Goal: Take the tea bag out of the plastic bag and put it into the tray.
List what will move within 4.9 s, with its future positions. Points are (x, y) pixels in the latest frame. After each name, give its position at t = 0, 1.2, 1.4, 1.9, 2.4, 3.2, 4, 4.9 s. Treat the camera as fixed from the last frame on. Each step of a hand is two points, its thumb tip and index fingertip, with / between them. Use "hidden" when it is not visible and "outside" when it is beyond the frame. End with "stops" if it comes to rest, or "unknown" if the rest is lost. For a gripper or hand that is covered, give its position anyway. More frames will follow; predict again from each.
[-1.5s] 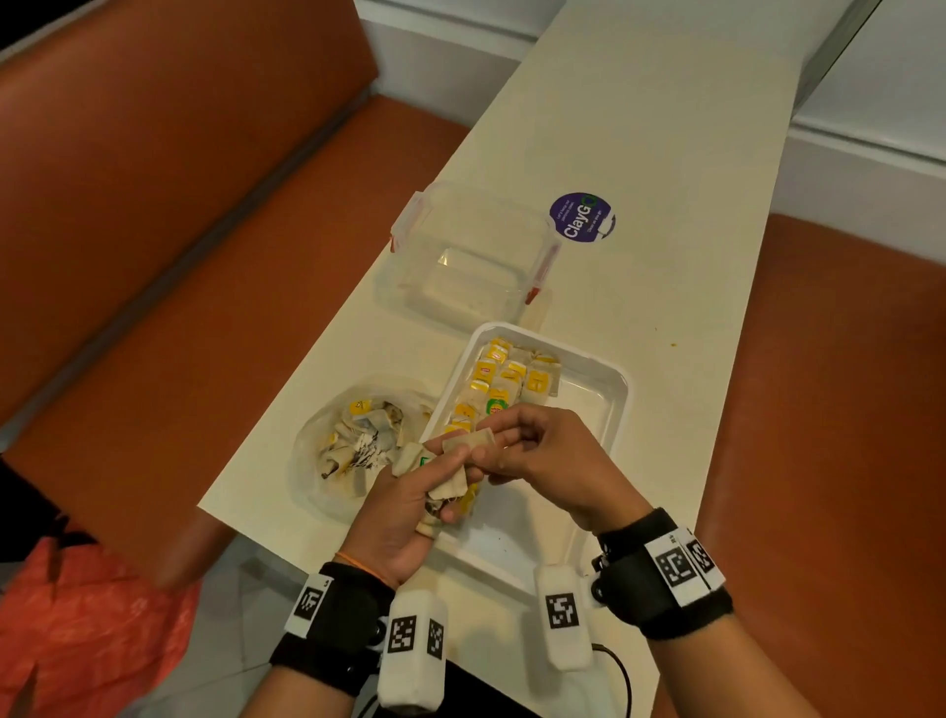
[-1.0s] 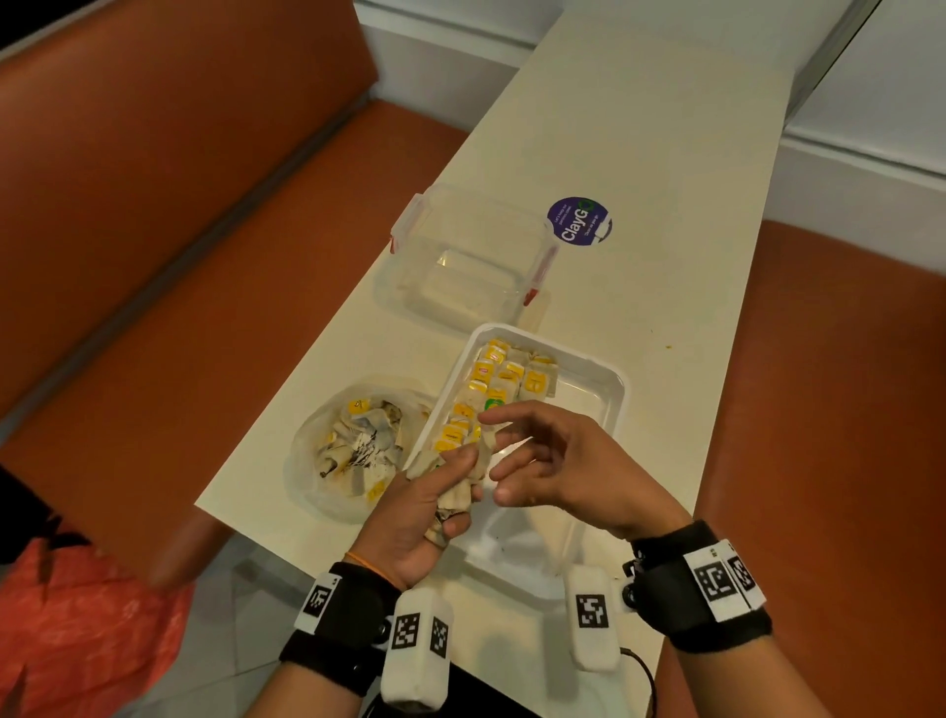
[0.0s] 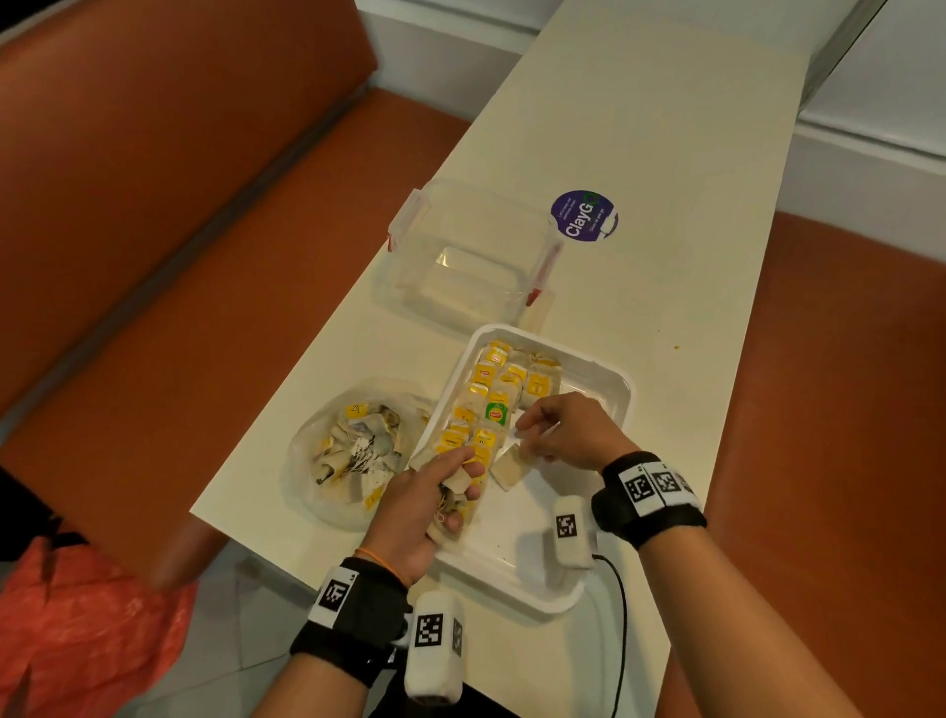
bunch of tea bags: (449, 499) (415, 514) (412, 529) (395, 537) (396, 520) (442, 487) (469, 507) (452, 499)
tea bag with yellow tag: (510, 466) (440, 499) (436, 510) (533, 471) (544, 442) (540, 429) (545, 441) (541, 450)
left hand: (469, 451)/(479, 455) (419, 468)/(424, 491) (426, 479)/(431, 501) (406, 487)/(430, 502) (436, 501)/(451, 482) (491, 484)/(494, 449) (502, 485)/(518, 481) (503, 490)/(505, 478)
right hand: (526, 453)/(524, 434) (464, 495)/(463, 498) (458, 508)/(458, 511) (505, 482)/(501, 464) (525, 435)/(515, 414) (517, 426)/(507, 406) (555, 427)/(544, 403) (554, 446)/(549, 429)

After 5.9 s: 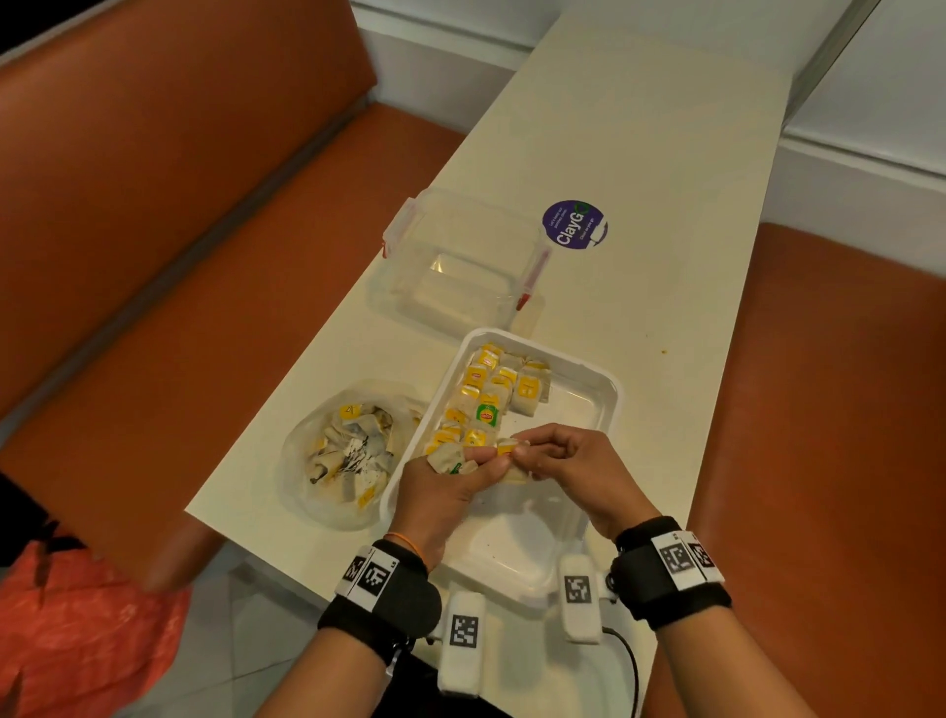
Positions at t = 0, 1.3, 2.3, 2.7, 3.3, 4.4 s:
bunch of tea bags: (446, 460) (437, 493) (412, 512) (443, 497) (450, 493) (420, 485)
tea bag with yellow tag: (511, 457) (518, 411) stops
tea bag with yellow tag: hidden hidden (483, 468) (485, 476) (493, 475) (511, 430)
tea bag with green tag: hidden (432, 480) (413, 498) hidden hidden hidden
left hand: (506, 461)/(495, 450) (424, 429)/(471, 462) (413, 459)/(452, 462) (493, 500)/(482, 455) (486, 487)/(485, 504) (456, 477)/(460, 492)
right hand: (517, 449)/(515, 440) (528, 400)/(544, 394) (488, 474)/(481, 442) (493, 477)/(490, 455) (506, 462)/(507, 445) (509, 420)/(514, 420)

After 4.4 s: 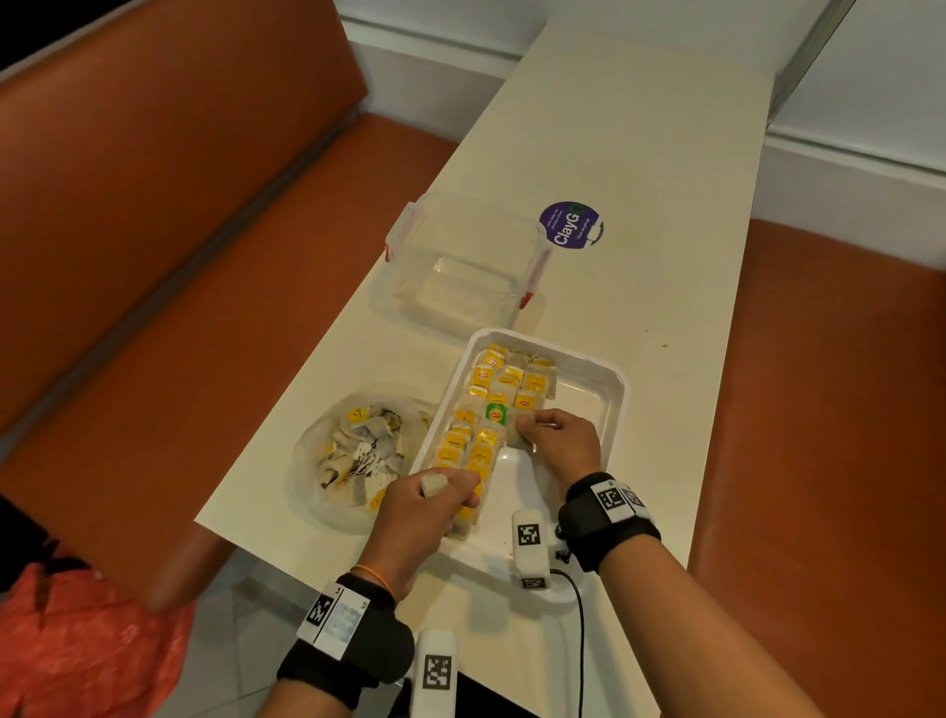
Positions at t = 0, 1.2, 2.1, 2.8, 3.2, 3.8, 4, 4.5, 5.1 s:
bunch of tea bags: (433, 484) (450, 504) (460, 531) (442, 525) (443, 516) (450, 544) (441, 534) (439, 536) (430, 528)
tea bag with green tag: hidden hidden hidden (481, 483) (500, 535) (493, 512) (474, 491) (458, 475) (494, 482)
left hand: (469, 474)/(473, 490) (441, 442)/(479, 462) (474, 457)/(505, 459) (445, 463)/(470, 483) (486, 509)/(489, 513) (489, 513)/(488, 510) (474, 493)/(474, 483) (460, 479)/(460, 479) (457, 479)/(470, 487)
right hand: (516, 418)/(522, 418) (525, 412)/(537, 407) (474, 512)/(465, 449) (491, 480)/(486, 438) (496, 526)/(474, 465) (498, 534)/(481, 459) (501, 532)/(494, 485) (479, 488)/(479, 472) (493, 476)/(503, 449)

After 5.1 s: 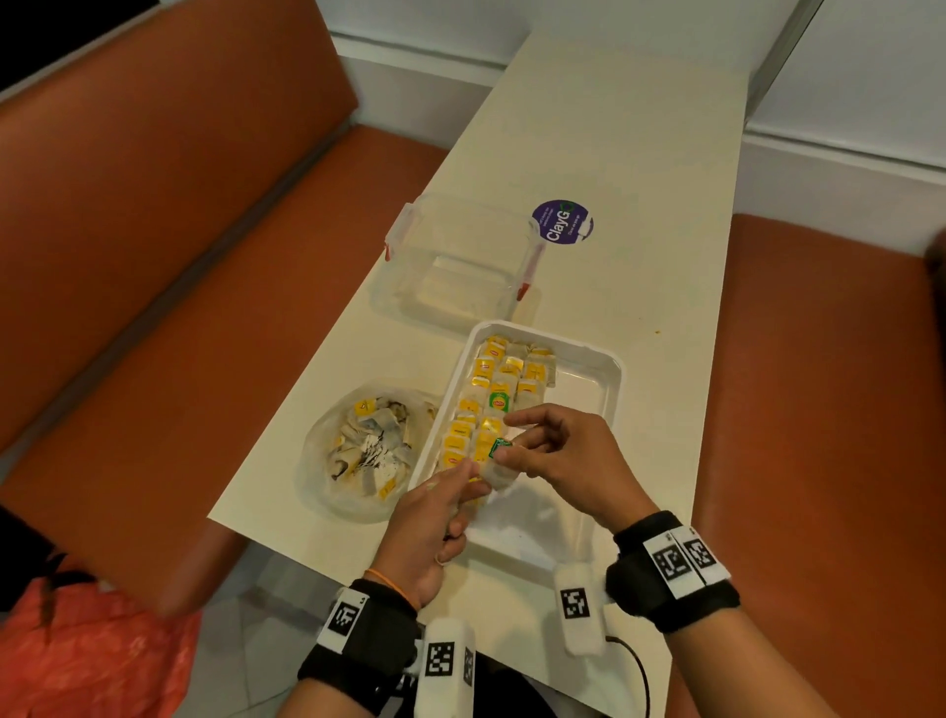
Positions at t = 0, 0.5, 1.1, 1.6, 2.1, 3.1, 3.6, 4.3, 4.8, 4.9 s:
bunch of tea bags: (441, 508) (433, 504) (437, 494) (448, 492) (461, 483) (458, 492) (450, 486) (474, 519) (463, 517) (460, 517)
tea bag with green tag: (501, 459) (527, 445) (519, 423) (520, 420) (520, 416) (521, 407) stops
tea bag with yellow tag: hidden hidden hidden hidden (469, 469) (503, 474) (508, 466) (510, 470) (510, 456) (515, 454)
left hand: (465, 460)/(478, 469) (441, 454)/(454, 466) (445, 447)/(459, 460) (455, 446)/(469, 459) (438, 413)/(499, 430) (473, 458)/(477, 443) (461, 445)/(463, 452) (499, 471)/(508, 459) (497, 479)/(495, 468) (490, 478)/(490, 466)
right hand: (500, 454)/(508, 428) (516, 438)/(523, 433) (511, 413)/(517, 403) (515, 419)/(533, 400) (487, 471)/(481, 439) (495, 482)/(488, 450) (519, 476)/(517, 449) (509, 492)/(513, 473) (516, 449)/(517, 451) (518, 448)/(521, 449)

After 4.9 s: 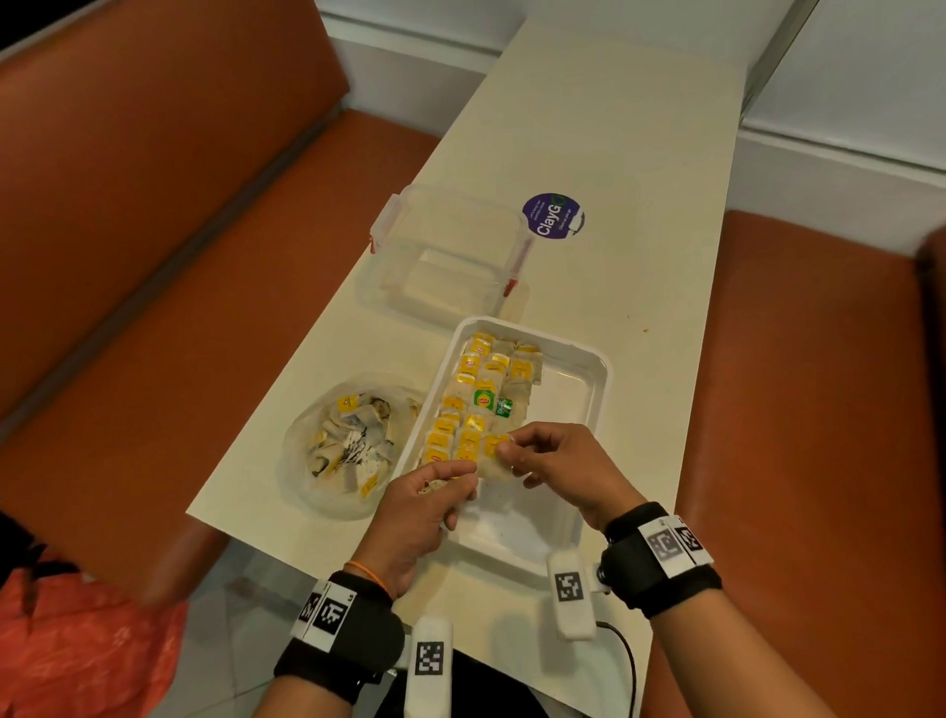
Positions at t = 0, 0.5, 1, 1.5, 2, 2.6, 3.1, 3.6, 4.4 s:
tea bag with yellow tag: (497, 454) (495, 440) (499, 432) (501, 427) (505, 411) stops
left hand: (471, 478)/(472, 466) (451, 476)/(459, 472) (450, 474)/(458, 475) (451, 475)/(457, 476) (494, 446)/(502, 444) (506, 442)/(498, 438) (502, 442)/(501, 421) (495, 437)/(508, 417) (503, 434)/(501, 419)
right hand: (500, 448)/(503, 449) (500, 438)/(506, 436) (506, 431)/(518, 431) (496, 434)/(529, 411) (527, 413)/(524, 405) (523, 394)/(525, 397) (520, 403)/(534, 387) (510, 422)/(538, 389) (509, 428)/(539, 400)

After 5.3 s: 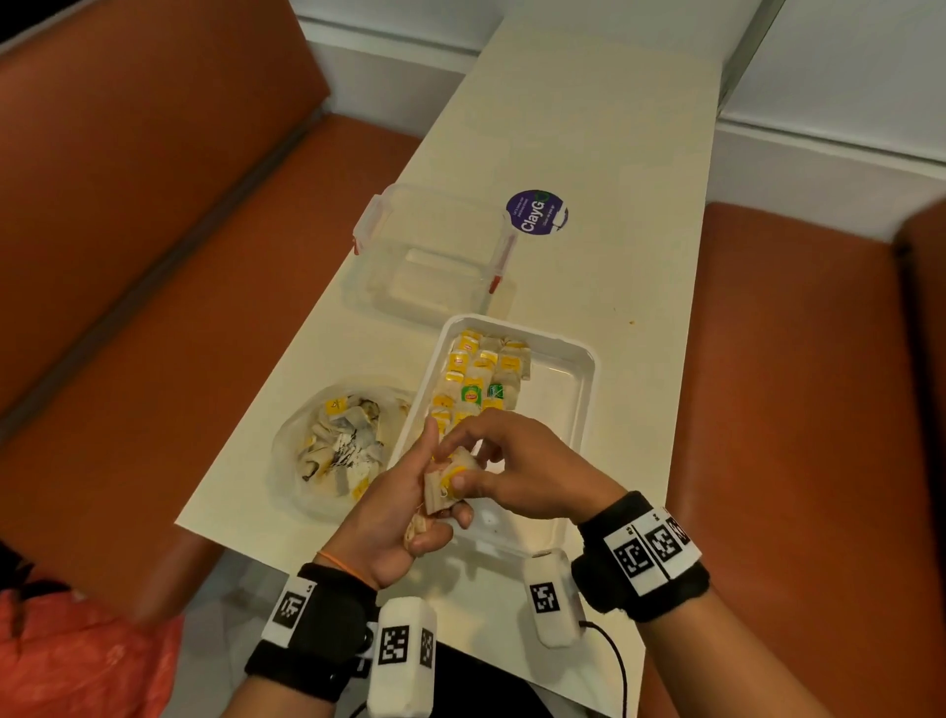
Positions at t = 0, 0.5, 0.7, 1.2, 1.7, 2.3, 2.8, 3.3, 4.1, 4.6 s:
bunch of tea bags: (420, 520) (441, 491) hidden hidden hidden (447, 465) (436, 516) hidden hidden hidden
tea bag with yellow tag: (448, 480) (463, 454) (476, 447) (493, 438) (493, 424) stops
tea bag with yellow tag: hidden hidden hidden hidden hidden (448, 454) (456, 482) (484, 472) (485, 458) (485, 446)
left hand: (433, 418)/(480, 451) (445, 439)/(460, 448) (465, 452)/(463, 446) (481, 445)/(482, 462) (489, 445)/(492, 445) (442, 394)/(483, 422) (413, 407)/(497, 439) (472, 470)/(479, 475) (470, 465)/(466, 461) (443, 465)/(447, 467)
right hand: (451, 482)/(440, 453) (476, 439)/(482, 442) (486, 434)/(486, 437) (496, 437)/(502, 438) (497, 430)/(501, 427) (499, 410)/(513, 404) (459, 483)/(454, 457) (494, 464)/(483, 455) (494, 451)/(495, 451) (488, 433)/(491, 428)

